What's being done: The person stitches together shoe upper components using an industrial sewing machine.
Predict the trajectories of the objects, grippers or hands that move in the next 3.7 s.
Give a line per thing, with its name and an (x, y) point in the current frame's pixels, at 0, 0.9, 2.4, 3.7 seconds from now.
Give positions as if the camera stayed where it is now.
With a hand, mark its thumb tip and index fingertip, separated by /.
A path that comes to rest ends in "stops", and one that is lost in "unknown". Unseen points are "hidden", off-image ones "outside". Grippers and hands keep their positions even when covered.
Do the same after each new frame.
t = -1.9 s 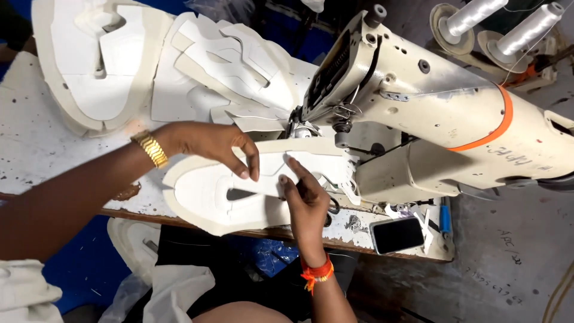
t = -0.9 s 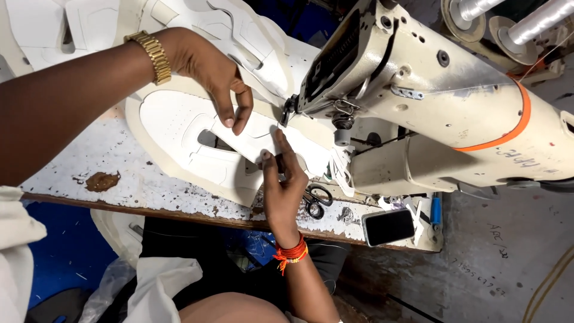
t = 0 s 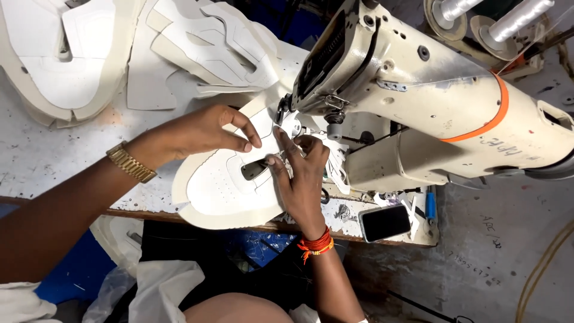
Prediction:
white shoe upper with cream border: (254, 163) (274, 158) (281, 142) (287, 137)
small white eyestay strip: (266, 149) (279, 139) hidden hidden
left hand: (251, 153)/(256, 148) (268, 150)/(275, 135) (277, 131)/(275, 114) (273, 133)/(276, 106)
right hand: (268, 158)/(279, 130) (324, 182)/(318, 167) (313, 152)/(318, 138) (562, 177)/(558, 173)

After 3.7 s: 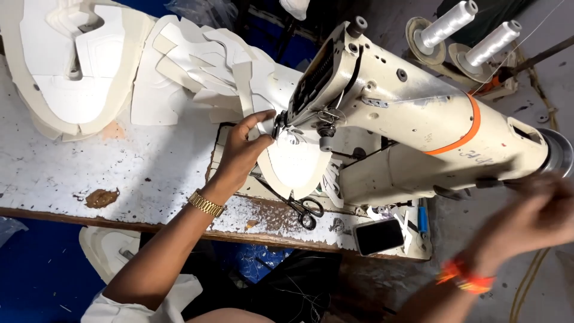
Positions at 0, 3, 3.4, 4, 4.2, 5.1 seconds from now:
white shoe upper with cream border: (285, 144) (215, 135) (236, 144) stops
white shoe upper with cream border: (202, 65) (202, 65) (202, 65) (202, 65) (202, 65) (206, 48)
black scissors: (294, 205) hidden (255, 216) (209, 210) (204, 213) (254, 226)
left hand: (272, 139)/(275, 114) (228, 149)/(212, 135) (239, 155)/(236, 152) (217, 155)/(213, 152) (218, 155)/(214, 154) (216, 61)/(222, 61)

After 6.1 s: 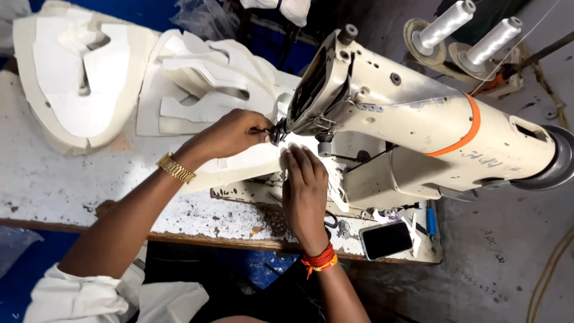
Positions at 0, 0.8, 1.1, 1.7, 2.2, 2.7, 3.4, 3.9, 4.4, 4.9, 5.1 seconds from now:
white shoe upper with cream border: (265, 158) (269, 162) (274, 162) (271, 160) (273, 153) (273, 152) (273, 151) (271, 154) (271, 153) (279, 143) (277, 141)
left hand: (270, 140)/(266, 137) (264, 151)/(261, 133) (265, 161)/(261, 141) (262, 156)/(260, 136) (263, 141)/(261, 123) (263, 129)/(274, 115) (267, 141)/(259, 113) (265, 159)/(254, 130) (265, 144)/(261, 120) (266, 129)/(276, 117) (271, 124)/(282, 116)
right hand: (289, 177)/(289, 149) (296, 171)/(286, 138) (294, 177)/(283, 156) (290, 173)/(280, 150) (282, 167)/(283, 137) (289, 167)/(290, 133) (303, 172)/(292, 138) (297, 168)/(288, 141) (298, 168)/(293, 137) stops

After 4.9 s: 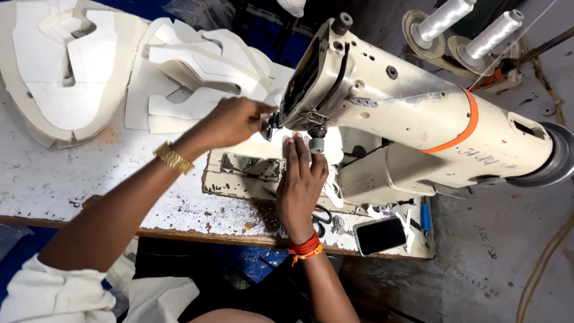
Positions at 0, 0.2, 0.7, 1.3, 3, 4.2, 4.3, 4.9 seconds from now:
white shoe upper with cream border: (275, 141) (274, 139) (293, 146) (269, 151) (263, 126) stops
white shoe upper with cream border: (69, 67) (69, 67) (69, 67) (69, 67) (93, 89) (175, 208) stops
left hand: (262, 126)/(272, 114) (267, 121)/(279, 113) (274, 126)/(285, 122) (229, 178)/(222, 157) (92, 96)/(42, 98) (141, 233)/(144, 221) (147, 235)/(147, 223) (149, 230)/(148, 223)
right hand: (292, 169)/(291, 137) (293, 170)/(292, 138) (295, 199)/(309, 176) (313, 155)/(306, 146) (307, 218)/(311, 211) (335, 169)/(336, 157) (330, 160)/(330, 150) (328, 156)/(331, 155)

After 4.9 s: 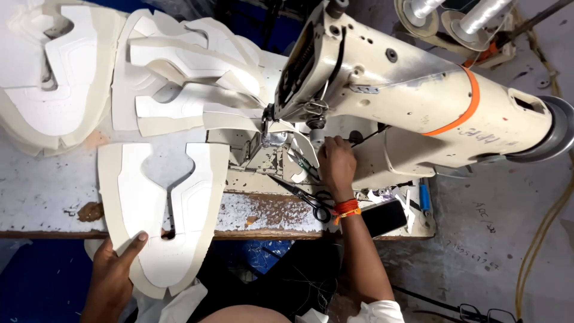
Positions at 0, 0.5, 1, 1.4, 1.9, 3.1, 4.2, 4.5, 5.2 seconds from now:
white shoe upper with cream border: (166, 214) (164, 210) (159, 204) (158, 200) (155, 200) (157, 203) (158, 201) (161, 200) (87, 222)
small white eyestay strip: hidden (291, 203) (149, 197) (150, 199) (148, 200) (155, 198) (157, 198) (155, 203) (87, 226)
left hand: (143, 236)/(141, 228) (147, 239)/(145, 224) (150, 229)/(152, 218) (149, 224)/(153, 217) (154, 226)/(152, 215) (155, 229)/(146, 214) (156, 226)/(149, 213) (156, 227)/(126, 208) (93, 260)/(88, 255)
right hand: (322, 147)/(325, 146) (305, 194)/(310, 192) (163, 200)/(159, 192) (158, 201)/(155, 195) (157, 201)/(154, 195) (166, 180)/(155, 168) (150, 195)/(145, 171) (157, 193)/(146, 187) (84, 222)/(60, 214)

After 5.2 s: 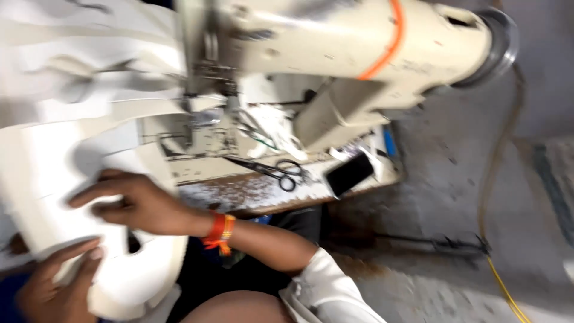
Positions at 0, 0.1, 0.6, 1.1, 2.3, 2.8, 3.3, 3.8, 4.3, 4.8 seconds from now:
white shoe upper with cream border: (103, 215) (155, 210) (212, 216) (211, 226) (215, 223) (231, 238) (243, 207) (239, 191) (235, 178) (234, 179)
small white eyestay strip: (100, 220) (159, 216) (228, 213) (227, 217) (228, 215) (252, 235) (260, 202) (258, 183) (257, 174) (255, 173)
left hand: (101, 255)/(97, 249) (148, 243)/(145, 232) (204, 239)/(211, 230) (207, 241)/(217, 232) (209, 245)/(218, 234) (221, 257)/(233, 249) (230, 201)/(242, 198) (230, 178)/(240, 176) (230, 162)/(239, 164) (228, 163)/(237, 164)
right hand: (98, 216)/(77, 206) (155, 205)/(139, 194) (228, 206)/(220, 181) (232, 204)/(226, 181) (233, 205)/(228, 183) (260, 230)/(261, 201) (277, 195)/(278, 175) (276, 179)/(277, 161) (276, 177)/(281, 155) (274, 180)/(281, 155)

